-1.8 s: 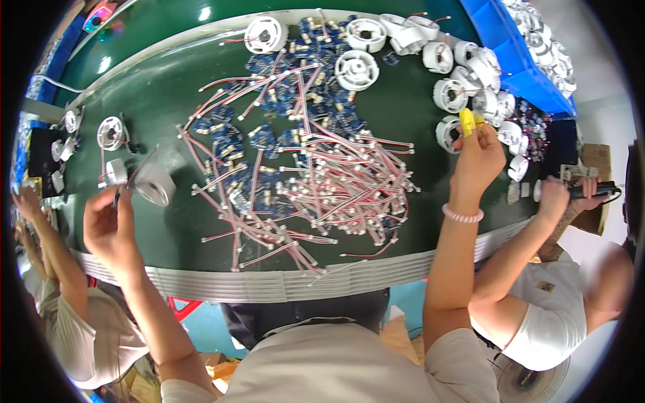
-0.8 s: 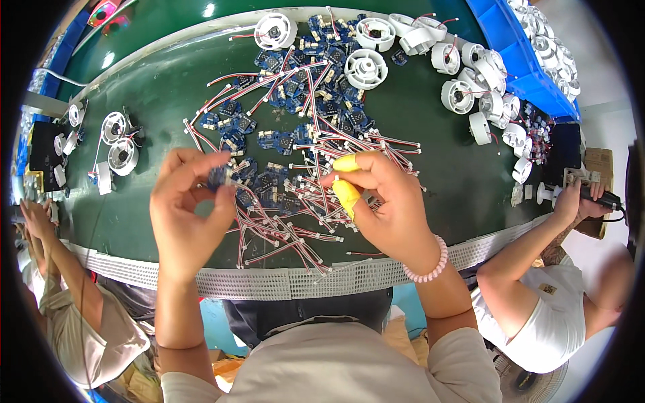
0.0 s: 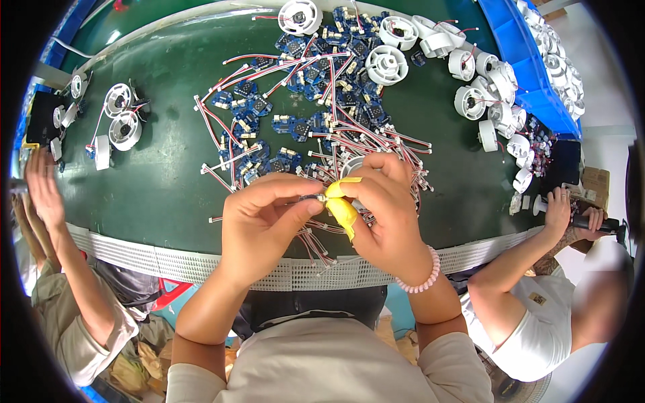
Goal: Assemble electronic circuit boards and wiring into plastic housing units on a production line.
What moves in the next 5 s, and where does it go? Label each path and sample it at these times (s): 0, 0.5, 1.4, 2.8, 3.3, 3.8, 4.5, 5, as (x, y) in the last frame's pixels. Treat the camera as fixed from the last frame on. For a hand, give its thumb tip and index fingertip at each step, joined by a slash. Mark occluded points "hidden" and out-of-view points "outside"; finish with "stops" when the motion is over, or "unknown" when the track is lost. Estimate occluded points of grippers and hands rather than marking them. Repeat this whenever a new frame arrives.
white round plastic housing: (354, 169) (351, 192) (153, 133) stops
small blue circuit board: (310, 198) hidden hidden (179, 161) stops
white round plastic housing: hidden hidden (397, 29) (325, 237) (324, 252) (327, 244) (318, 223) (310, 207)
small blue circuit board: hidden hidden (257, 113) hidden hidden hidden hidden (267, 193)
left hand: (313, 206)/(316, 183) (311, 209)/(321, 197) (261, 120)/(261, 96) (335, 231)/(340, 216) (334, 240)/(341, 229) (336, 235)/(338, 223) (340, 231)/(346, 214) (271, 195)/(269, 179)
right hand: (347, 208)/(336, 191) (342, 225)/(338, 208) (440, 41)/(447, 22) (356, 226)/(365, 217) (356, 233)/(364, 226) (356, 227)/(362, 223) (358, 230)/(366, 221) (361, 138)/(360, 114)

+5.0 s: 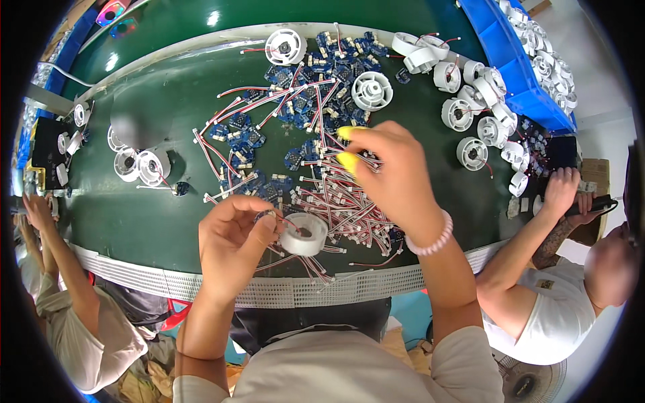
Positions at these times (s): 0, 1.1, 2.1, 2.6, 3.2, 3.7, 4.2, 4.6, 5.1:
white round plastic housing: (303, 234) (317, 241) (298, 252) (320, 281) (110, 170) (79, 185) stops
small blue circuit board: (267, 219) (292, 219) (312, 239) (322, 249) hidden hidden hidden hidden hidden
white round plastic housing: hidden hidden hidden hidden hidden (392, 136) (376, 143) stops
left hand: (271, 220)/(268, 206) (303, 223)/(307, 204) (295, 231)/(295, 213) (322, 255)/(325, 242) (104, 178)/(96, 171) (247, 162)/(243, 132) (283, 93)/(271, 53) (250, 130)/(246, 91) (248, 147)/(245, 116)
right hand: (352, 160)/(349, 139) (335, 227)/(329, 204) (319, 230)/(316, 220) (345, 236)/(358, 227) (447, 93)/(459, 72) (385, 149)/(398, 111) (339, 26)/(327, 6) (364, 53)/(343, 51) (345, 51)/(340, 40)

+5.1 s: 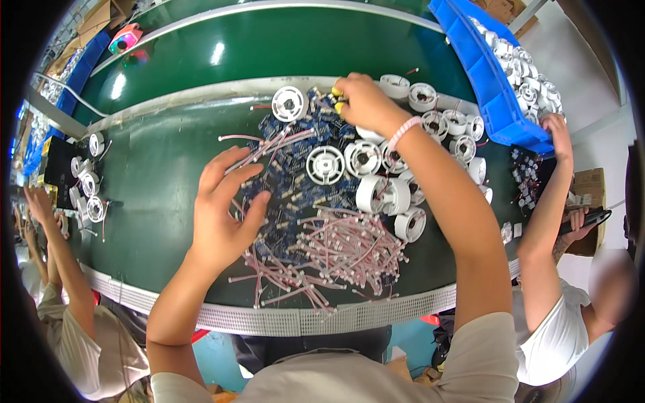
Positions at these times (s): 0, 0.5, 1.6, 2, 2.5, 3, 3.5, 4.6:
white round plastic housing: (410, 224) (410, 224) (410, 224) (411, 222) (359, 306) (303, 290) (250, 270) (128, 178)
small blue circuit board: hidden hidden (219, 284) (270, 293) (308, 288) (312, 298) (193, 277) (148, 151)
left hand: (260, 196)/(257, 169) (241, 289)/(234, 273) (224, 286)/(222, 279) (266, 295)/(261, 285) (301, 293)/(303, 280) (309, 303)/(312, 293) (194, 284)/(191, 280) (278, 277)/(272, 277)
right hand: (344, 102)/(339, 91) (372, 133)/(368, 109) (445, 212)/(455, 201) (428, 206)/(433, 198) (373, 299)/(382, 286) (335, 309)/(323, 295) (336, 264)/(333, 245) (369, 280)/(368, 257)

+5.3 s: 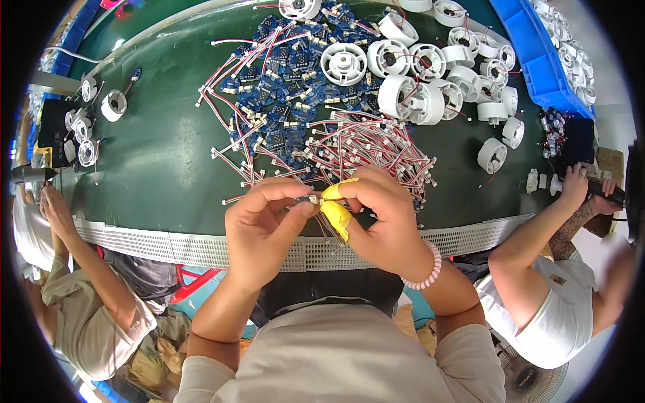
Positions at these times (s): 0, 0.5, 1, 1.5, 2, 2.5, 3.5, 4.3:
white round plastic housing: (446, 100) (446, 100) (446, 100) (446, 100) (450, 105) (342, 194) (342, 195) (252, 163)
small blue circuit board: (306, 200) (308, 227) (321, 234) (290, 197) (283, 202) (307, 204) hidden (195, 176)
left hand: (307, 209)/(304, 188) (302, 228)/(302, 214) (311, 239)/(307, 224) (294, 205)/(283, 186) (285, 209)/(276, 192) (311, 213)/(311, 190) unknown
right hand: (337, 212)/(334, 195) (330, 230)/(327, 222) (358, 225)/(358, 208) (449, 120)/(458, 106) (453, 111)/(461, 101) (344, 215)/(340, 192) (342, 229)/(329, 209) (414, 131)/(437, 88)

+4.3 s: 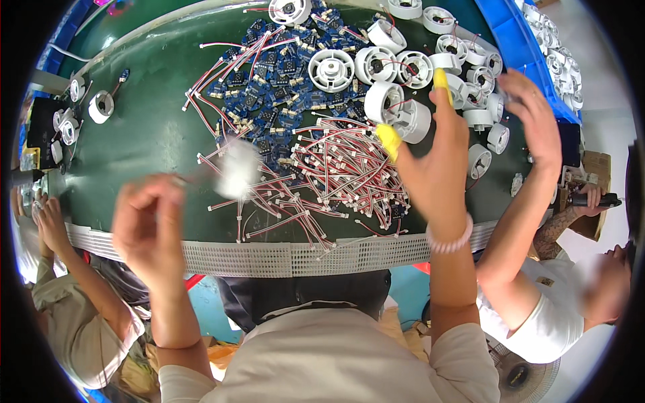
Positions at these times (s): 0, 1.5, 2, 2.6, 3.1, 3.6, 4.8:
white round plastic housing: (237, 168) (112, 117) stops
small blue circuit board: (179, 181) (141, 86) stops
white round plastic housing: (411, 121) (418, 130) (318, 195) (328, 195) (313, 195) (299, 196) (311, 241)
small blue circuit board: hidden (259, 201) (286, 201) hidden hidden (263, 184) hidden
left hand: (179, 191)/(173, 182) (257, 208)/(255, 190) (289, 212)/(288, 189) (302, 218)/(310, 209) (297, 197)/(304, 188) (264, 192)/(260, 173) (278, 232)/(278, 223)
right hand: (399, 136)/(423, 94) (414, 160)/(417, 145) (321, 222)/(316, 199) (332, 225)/(321, 205) (319, 214)/(320, 194) (327, 154)/(318, 145) (298, 234)/(296, 219)

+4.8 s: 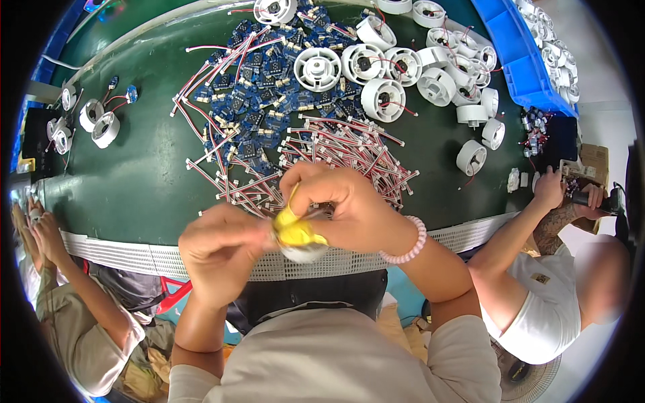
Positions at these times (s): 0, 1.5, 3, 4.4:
white round plastic housing: (303, 245) (118, 150) stops
white round plastic housing: (383, 100) (316, 201) hidden (304, 184)
small blue circuit board: hidden (245, 182) (287, 205) (285, 185)
left hand: (270, 237)/(269, 228) (247, 186)/(241, 177) (284, 212)/(286, 201) (283, 193)/(280, 177)
right hand: (290, 238)/(288, 224) (325, 202)/(329, 191) (316, 216)/(307, 199) (311, 202)/(305, 184)

